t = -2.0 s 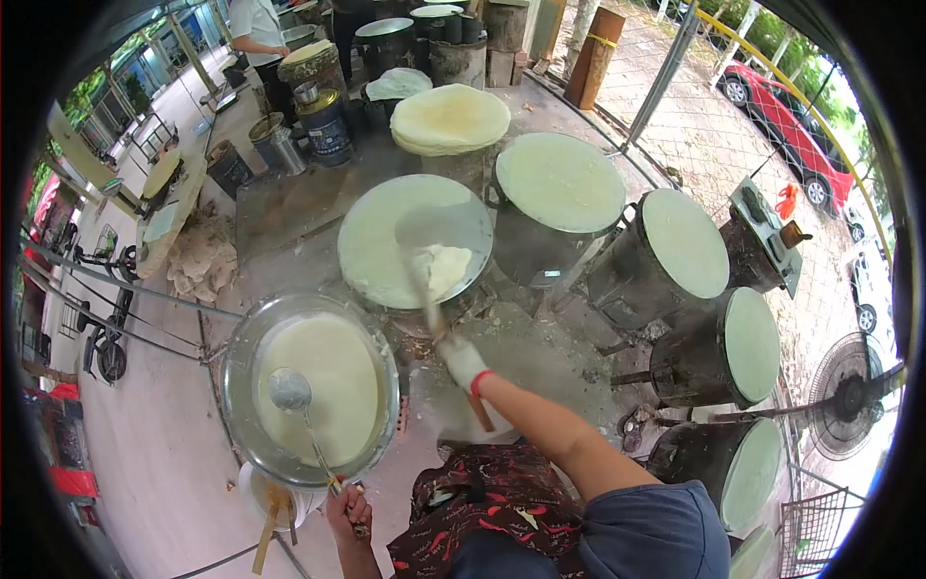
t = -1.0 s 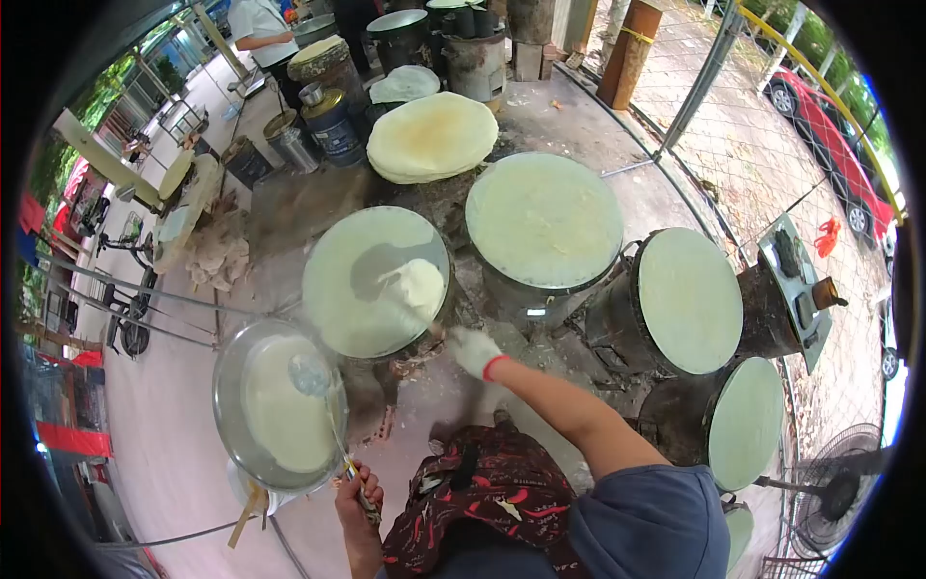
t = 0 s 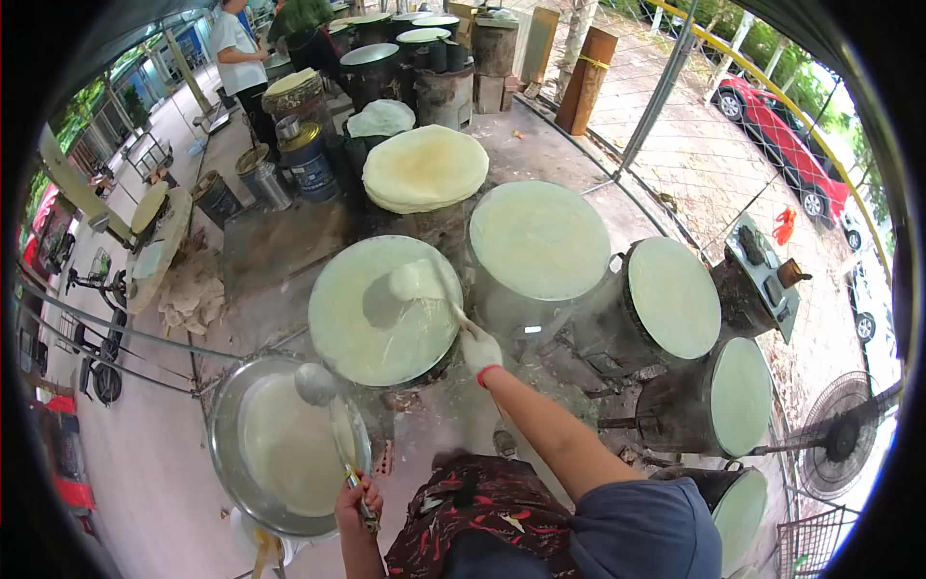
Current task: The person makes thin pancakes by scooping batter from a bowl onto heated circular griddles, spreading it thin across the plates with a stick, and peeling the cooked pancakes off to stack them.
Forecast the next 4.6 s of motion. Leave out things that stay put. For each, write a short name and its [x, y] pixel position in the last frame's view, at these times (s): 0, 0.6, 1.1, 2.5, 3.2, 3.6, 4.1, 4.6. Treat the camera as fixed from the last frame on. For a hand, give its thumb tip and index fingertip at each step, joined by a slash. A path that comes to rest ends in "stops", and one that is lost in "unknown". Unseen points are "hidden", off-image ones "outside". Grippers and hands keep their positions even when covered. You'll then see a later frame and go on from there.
long-handled metal ladle: [336, 423] [363, 405] [397, 420] [502, 457] [729, 529] [722, 519] [706, 537] [692, 558]
long flat spreading stick: [457, 311] [450, 299] [440, 306] [621, 458] outside [733, 567] outside outside
thin round pancake: [739, 518] [739, 518] [739, 518] [739, 518] [739, 518] [733, 527] outside outside
left hand: [357, 486]/[357, 473] [382, 466]/[381, 453] [416, 467]/[419, 461] [485, 503]/[481, 503] [707, 553]/[704, 552] [701, 541]/[701, 540] [692, 539]/[692, 540] [681, 556]/[679, 557]
right hand: [462, 337]/[463, 327] [462, 317]/[461, 310] [454, 309]/[448, 307] [611, 497]/[613, 485] outside/[720, 578] [736, 564]/[727, 568] outside outside

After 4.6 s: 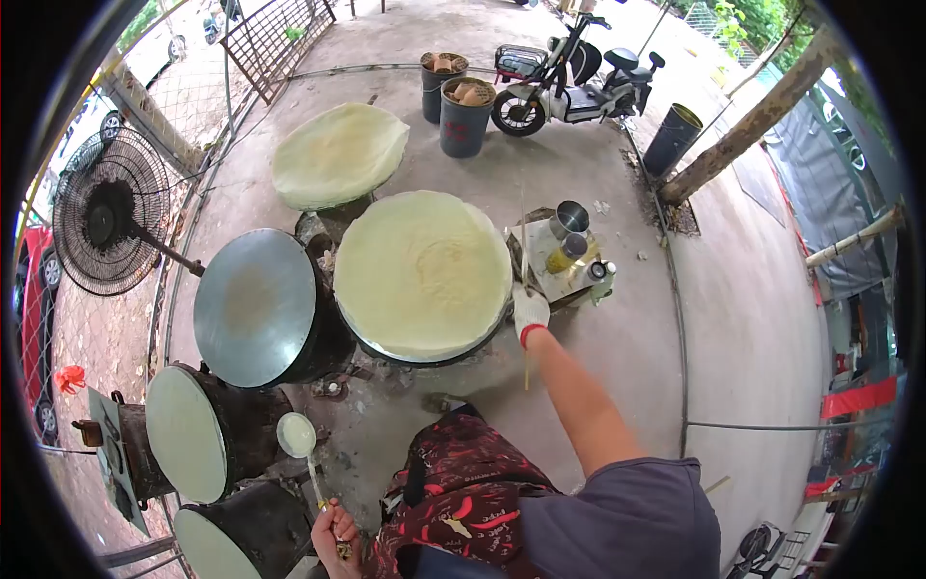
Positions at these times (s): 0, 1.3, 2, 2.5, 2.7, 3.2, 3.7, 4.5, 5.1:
long-handled metal ladle: [311, 468] [292, 479] [274, 455] [308, 560] outside outside outside outside [442, 527]
long flat spreading stick: [524, 278] [273, 49] [299, 191] [252, 354] [339, 509] outside outside outside [484, 450]
thin round pancake: [422, 275] [352, 134] [339, 153] stops
left hand: [327, 505]/[331, 514] [322, 500]/[329, 515] [320, 486]/[323, 493] [372, 568]/[377, 564] outside outside outside outside [497, 536]/[499, 540]
right hand: [518, 284]/[519, 292] [327, 59]/[330, 54] [317, 184]/[323, 181] [282, 337]/[273, 323] [353, 500]/[341, 504] outside outside outside [531, 409]/[507, 412]

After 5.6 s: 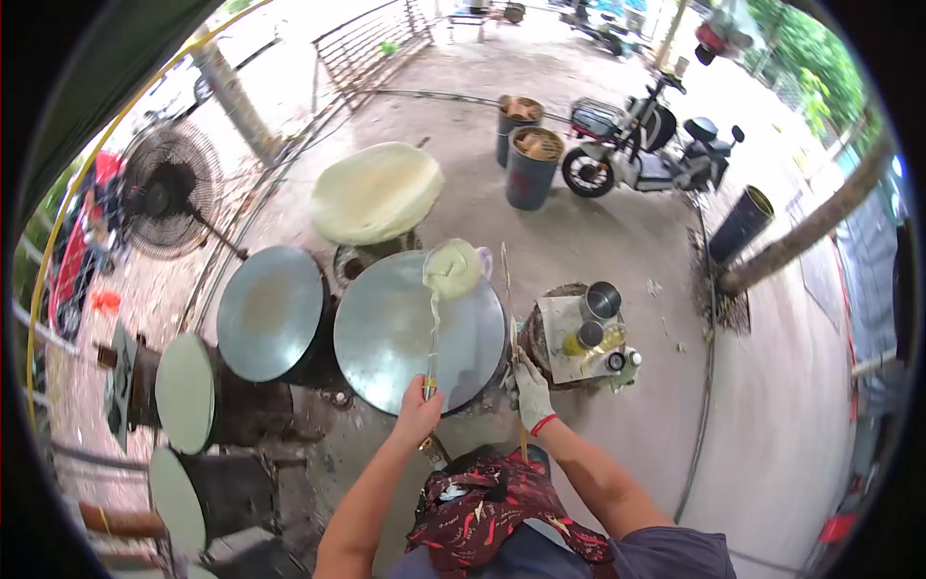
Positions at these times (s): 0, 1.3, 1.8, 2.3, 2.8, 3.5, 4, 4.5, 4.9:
long-handled metal ladle: [437, 311] [359, 309] [334, 341] [301, 347] [300, 381] [383, 422] [373, 418] [253, 479] [242, 503]
long flat spreading stick: [512, 340] [456, 339] [397, 324] [449, 317] [397, 320] [437, 292] [439, 368] [369, 426] [389, 425]
left hand: [441, 395]/[435, 389] [314, 367]/[320, 342] [300, 402]/[300, 376] [319, 423]/[316, 414] [340, 446]/[336, 443] [404, 501]/[394, 498] [387, 495]/[378, 489] [281, 534]/[284, 527] [270, 556]/[272, 549]
right hand: [519, 366]/[517, 353] [451, 355]/[454, 347] [420, 348]/[419, 347] [451, 330]/[448, 327] [423, 327]/[423, 334] [461, 308]/[457, 314] [473, 372]/[468, 373] [371, 444]/[375, 434] [384, 445]/[391, 442]

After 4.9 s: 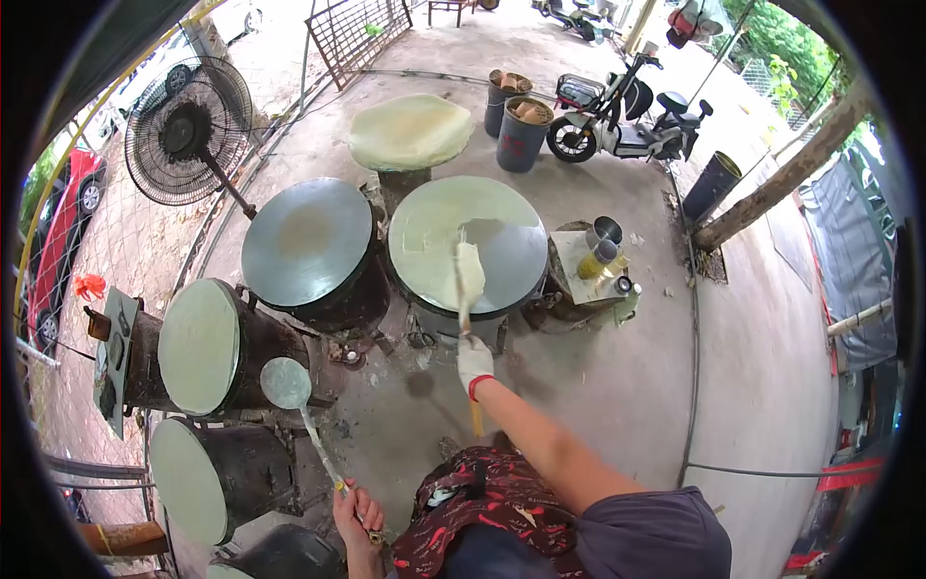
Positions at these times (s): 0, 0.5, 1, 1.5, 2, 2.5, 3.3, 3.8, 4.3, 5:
long-handled metal ladle: [308, 424] [360, 399] [499, 322] [488, 307] [471, 328] [503, 315] [486, 271] [497, 262] [316, 184] [284, 201]
long flat spreading stick: [464, 316] [482, 328] [547, 284] [550, 248] [541, 277] [536, 231] [510, 285] [521, 279] [407, 216] [351, 226]
left hand: [348, 492]/[349, 481] [403, 473]/[399, 460] [544, 404]/[538, 393] [526, 388]/[518, 375] [489, 392]/[489, 385] [513, 373]/[518, 369] [520, 311]/[516, 315] [510, 310]/[515, 307] [327, 238]/[325, 235] [267, 244]/[266, 235]
right hand: [462, 334]/[463, 337] [491, 353]/[488, 349] [572, 306]/[567, 307] [572, 272]/[566, 266] [541, 288]/[537, 282] [548, 241]/[539, 239] [536, 314]/[527, 310] [545, 295]/[535, 289] [417, 240]/[413, 242] [347, 246]/[351, 239]

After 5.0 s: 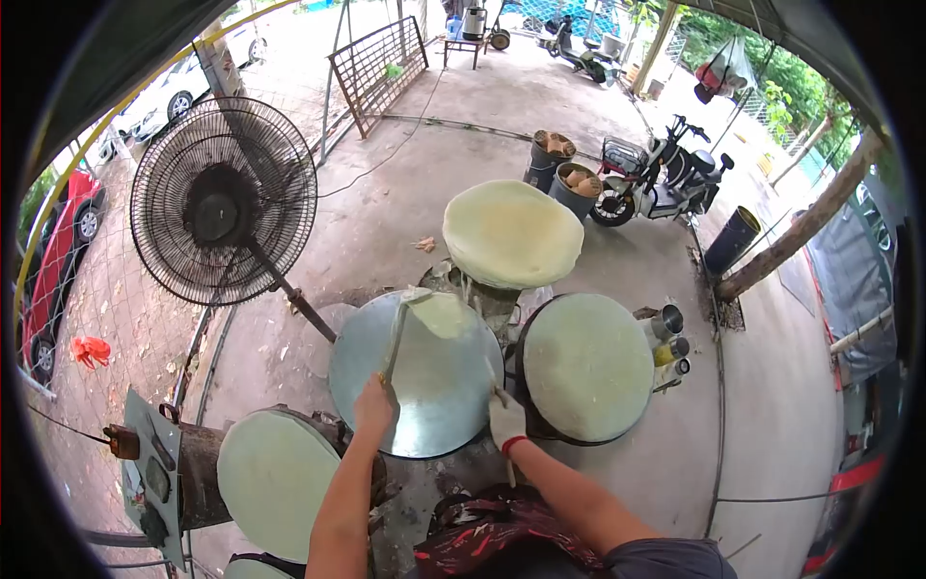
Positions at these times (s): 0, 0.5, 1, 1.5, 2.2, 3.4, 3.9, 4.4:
long-handled metal ladle: [396, 336] [368, 350] [342, 398] [322, 427] [317, 511] [370, 547] outside outside
long flat spreading stick: [489, 369] [432, 357] [440, 353] [401, 378] [417, 335] [469, 382] [407, 497] [446, 468]
left hand: [384, 392]/[378, 379] [348, 417]/[344, 390] [322, 465]/[321, 440] [341, 497]/[325, 478] [386, 544]/[374, 537] [431, 577]/[419, 567] outside outside
right hand: [491, 394]/[489, 382] [447, 383]/[444, 385] [459, 380]/[455, 372] [440, 386]/[435, 387] [431, 334]/[436, 344] [483, 381]/[475, 381] [417, 502]/[411, 494] [442, 490]/[442, 483]

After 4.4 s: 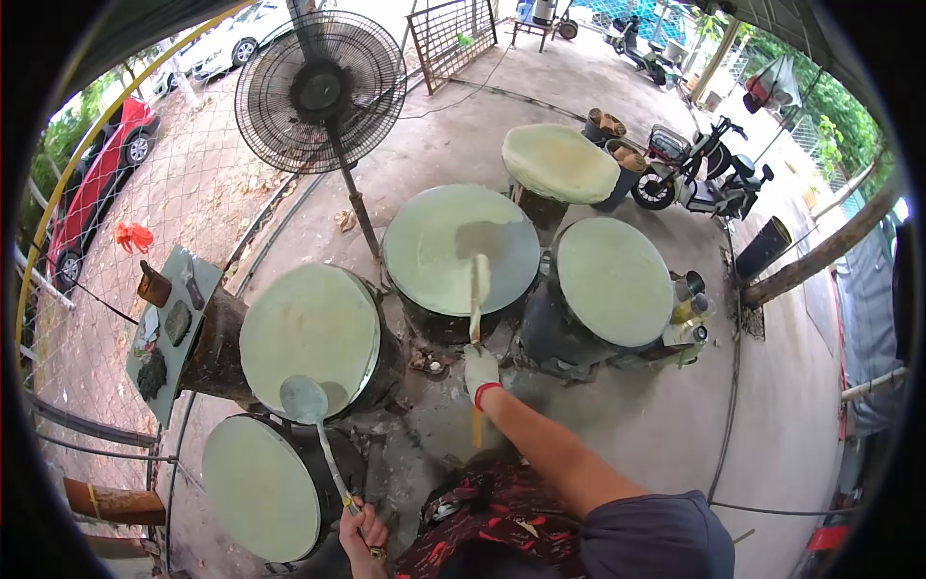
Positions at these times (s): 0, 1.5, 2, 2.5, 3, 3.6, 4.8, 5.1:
long-handled metal ladle: [323, 439] [466, 336] [443, 338] [482, 322] [478, 327] [481, 267] outside outside
long flat spreading stick: [476, 326] [537, 233] [529, 261] [518, 248] [520, 222] [523, 285] [231, 417] [203, 434]
thin round pancake: [260, 488] [260, 488] [260, 488] [260, 488] [260, 488] [260, 488] [260, 488] [243, 500]
left hand: [356, 510]/[358, 502] [495, 407]/[494, 399] [466, 408]/[464, 401] [501, 382]/[502, 378] [495, 373]/[498, 378] [503, 309]/[507, 315] outside outside
right hand: [468, 346]/[468, 345] [544, 257]/[544, 251] [542, 280]/[536, 274] [534, 260]/[528, 257] [534, 243]/[527, 246] [547, 298]/[537, 295] [250, 435]/[262, 426] [228, 463]/[230, 458]

